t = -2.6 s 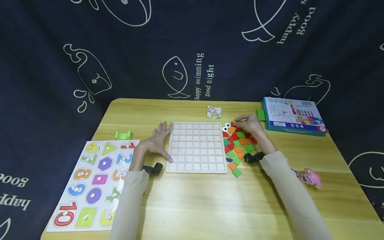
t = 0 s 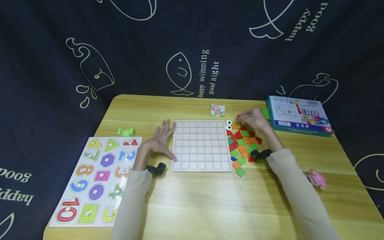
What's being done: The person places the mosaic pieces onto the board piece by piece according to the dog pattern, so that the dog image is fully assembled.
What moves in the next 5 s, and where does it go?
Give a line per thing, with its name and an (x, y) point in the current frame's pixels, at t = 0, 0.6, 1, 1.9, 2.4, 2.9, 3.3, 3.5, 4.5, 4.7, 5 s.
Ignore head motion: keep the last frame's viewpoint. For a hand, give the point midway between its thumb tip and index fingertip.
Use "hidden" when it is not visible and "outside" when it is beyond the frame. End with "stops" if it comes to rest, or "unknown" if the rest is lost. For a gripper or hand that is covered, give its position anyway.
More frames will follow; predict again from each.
red quarter-circle tile: (239, 116) (197, 123) (200, 123) stops
orange square tile: (236, 126) (236, 126) (236, 126) (236, 126) (236, 126) (235, 126) (235, 128) (235, 125) (194, 123) stops
right hand: (240, 118) (198, 123) (201, 124) (205, 123) (242, 126) (238, 127) (239, 128) (239, 127) (197, 124) stops

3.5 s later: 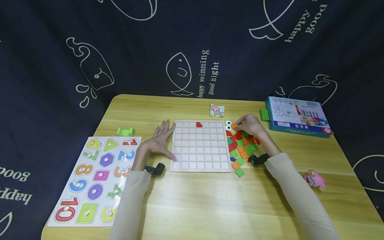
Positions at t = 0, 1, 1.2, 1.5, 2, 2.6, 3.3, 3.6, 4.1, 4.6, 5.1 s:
orange square tile: (235, 125) (193, 123) stops
red quarter-circle tile: (242, 129) (242, 129) (242, 129) (242, 129) (242, 129) (242, 129) (241, 130) (242, 129) (241, 129) (233, 123) (187, 123)
right hand: (238, 127) (197, 124) (196, 124) (195, 125) (226, 117) (249, 131) (245, 127) (244, 128) (245, 128) (236, 124) (191, 124)

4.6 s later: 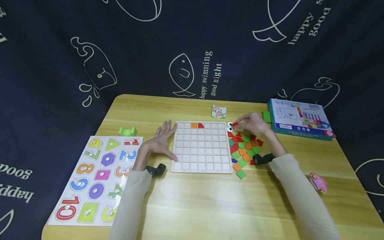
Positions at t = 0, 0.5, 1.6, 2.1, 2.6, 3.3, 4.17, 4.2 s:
red quarter-circle tile: (235, 125) (189, 124) stops
red quarter-circle tile: (230, 135) (230, 135) (230, 135) (230, 135) (230, 135) (234, 135) (225, 130) (222, 131)
right hand: (238, 126) (193, 125) (207, 123) (247, 136) (236, 134) (236, 136) (228, 131) (225, 131)

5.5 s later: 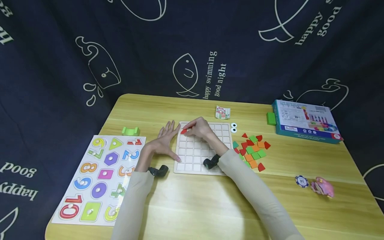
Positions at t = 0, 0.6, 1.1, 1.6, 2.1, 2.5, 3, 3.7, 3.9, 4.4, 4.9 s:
green square tile: (253, 139) (252, 138) (251, 138) (246, 136) (246, 137) (230, 135) (184, 137) stops
right hand: (187, 132) (252, 135) (256, 139) (248, 137) (251, 138) (234, 136) (189, 138) (187, 138) (187, 138) (204, 137) (252, 145)

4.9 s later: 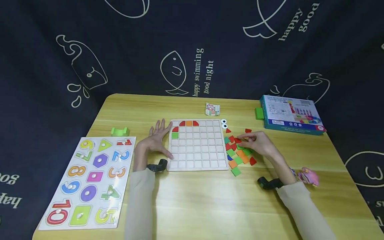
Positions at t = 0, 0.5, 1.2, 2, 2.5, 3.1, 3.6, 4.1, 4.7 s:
red quarter-circle tile: (232, 139) (232, 137) (219, 133) (175, 142) stops
right hand: (242, 141) (234, 137) (219, 135) (177, 144) (176, 142) (205, 131) (230, 122) stops

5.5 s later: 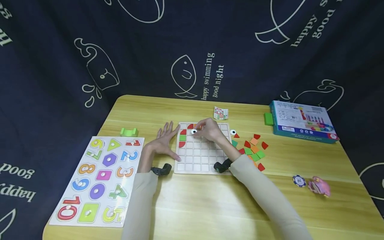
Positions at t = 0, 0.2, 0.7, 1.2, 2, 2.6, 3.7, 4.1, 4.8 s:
red triangle tile: (236, 136) (236, 136) (236, 136) (236, 136) (236, 136) (238, 135) (198, 132) stops
right hand: (197, 132) (194, 133) (193, 132) (193, 132) (240, 136) (242, 135) (201, 132) stops

